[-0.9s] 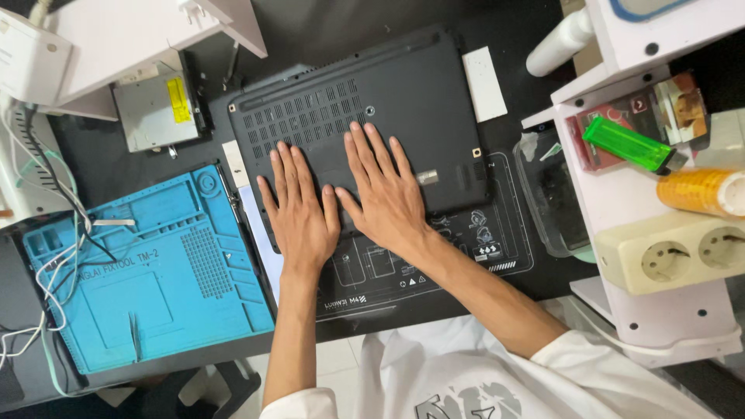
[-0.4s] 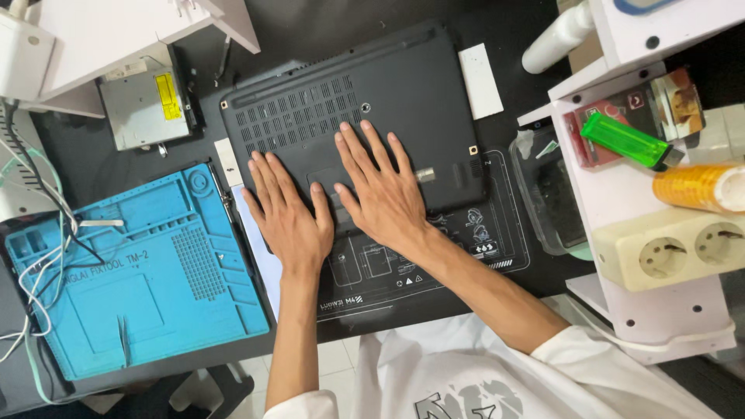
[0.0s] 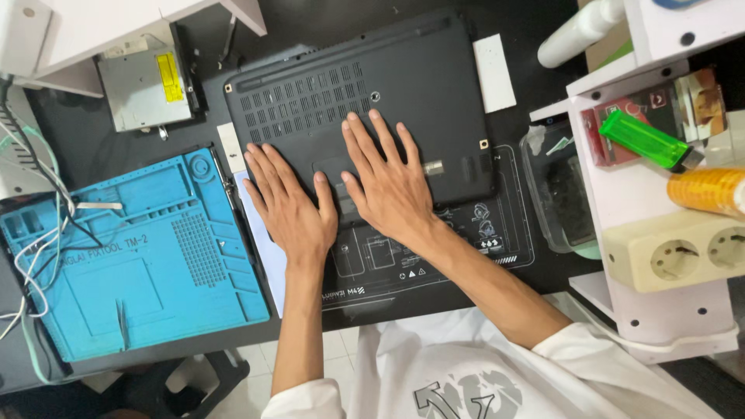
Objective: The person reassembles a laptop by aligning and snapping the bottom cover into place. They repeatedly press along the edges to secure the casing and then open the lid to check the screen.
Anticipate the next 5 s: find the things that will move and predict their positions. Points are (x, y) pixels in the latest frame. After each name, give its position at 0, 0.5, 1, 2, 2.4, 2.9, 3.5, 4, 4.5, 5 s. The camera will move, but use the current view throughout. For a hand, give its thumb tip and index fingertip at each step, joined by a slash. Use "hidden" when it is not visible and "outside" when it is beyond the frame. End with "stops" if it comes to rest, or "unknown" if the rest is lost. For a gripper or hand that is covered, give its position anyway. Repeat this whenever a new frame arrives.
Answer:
black laptop: (361, 122) (361, 122) (361, 122) (361, 122) (361, 122) (361, 122) (363, 132) (376, 121) (360, 105) (363, 111)
left hand: (321, 177)/(267, 146) (317, 194)/(284, 160) (326, 196)/(309, 163) (315, 171)/(281, 135) (293, 183)/(267, 143) (279, 183)/(258, 156) (274, 193)/(246, 172) (271, 172)/(253, 151) (258, 167)/(240, 145) (250, 172)/(242, 152)
right hand: (346, 178)/(348, 125) (346, 175)/(348, 122) (345, 175)/(344, 122) (348, 177)/(350, 121) (351, 178)/(350, 124) (386, 167)/(392, 115) (484, 134)/(491, 90) (516, 116)/(517, 90) (505, 103)/(502, 81) (503, 107)/(497, 90)

